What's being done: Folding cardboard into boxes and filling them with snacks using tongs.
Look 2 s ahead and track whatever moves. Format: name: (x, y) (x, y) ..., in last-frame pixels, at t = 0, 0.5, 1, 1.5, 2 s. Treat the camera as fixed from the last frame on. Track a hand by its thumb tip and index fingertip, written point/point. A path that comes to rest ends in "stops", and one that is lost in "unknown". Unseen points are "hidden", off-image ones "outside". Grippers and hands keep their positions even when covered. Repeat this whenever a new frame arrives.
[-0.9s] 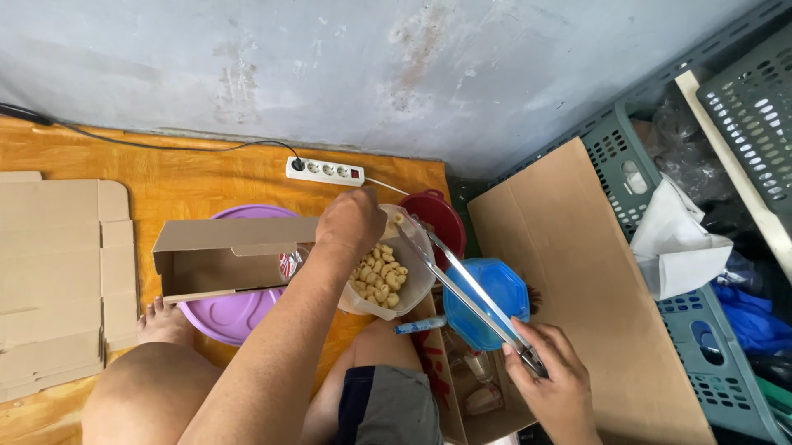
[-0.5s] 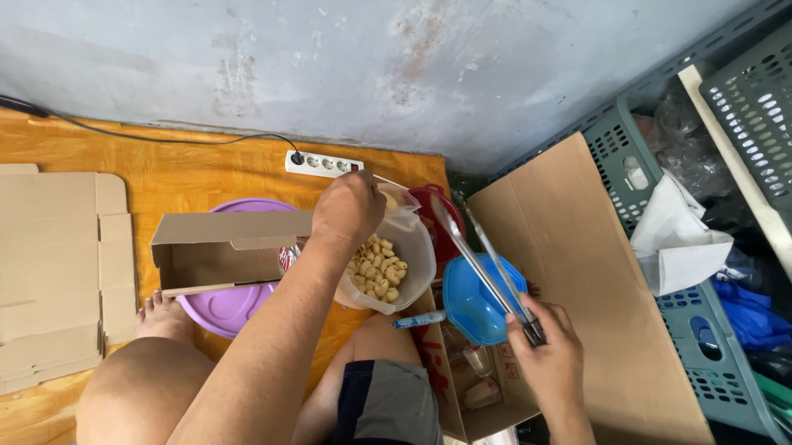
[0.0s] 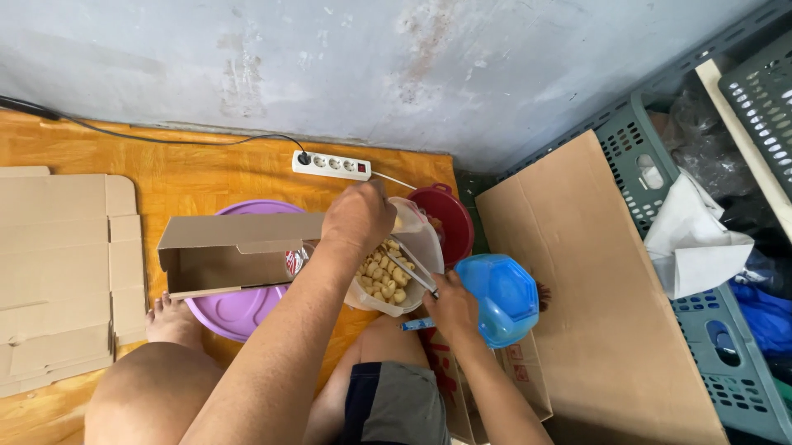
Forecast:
metal tongs: (412, 268) (415, 269) (496, 277) (502, 272) (417, 286)
right hand: (428, 293)/(434, 276) (430, 292)/(434, 278) (519, 333)/(531, 306) (526, 337)/(540, 307) (439, 311)/(446, 295)

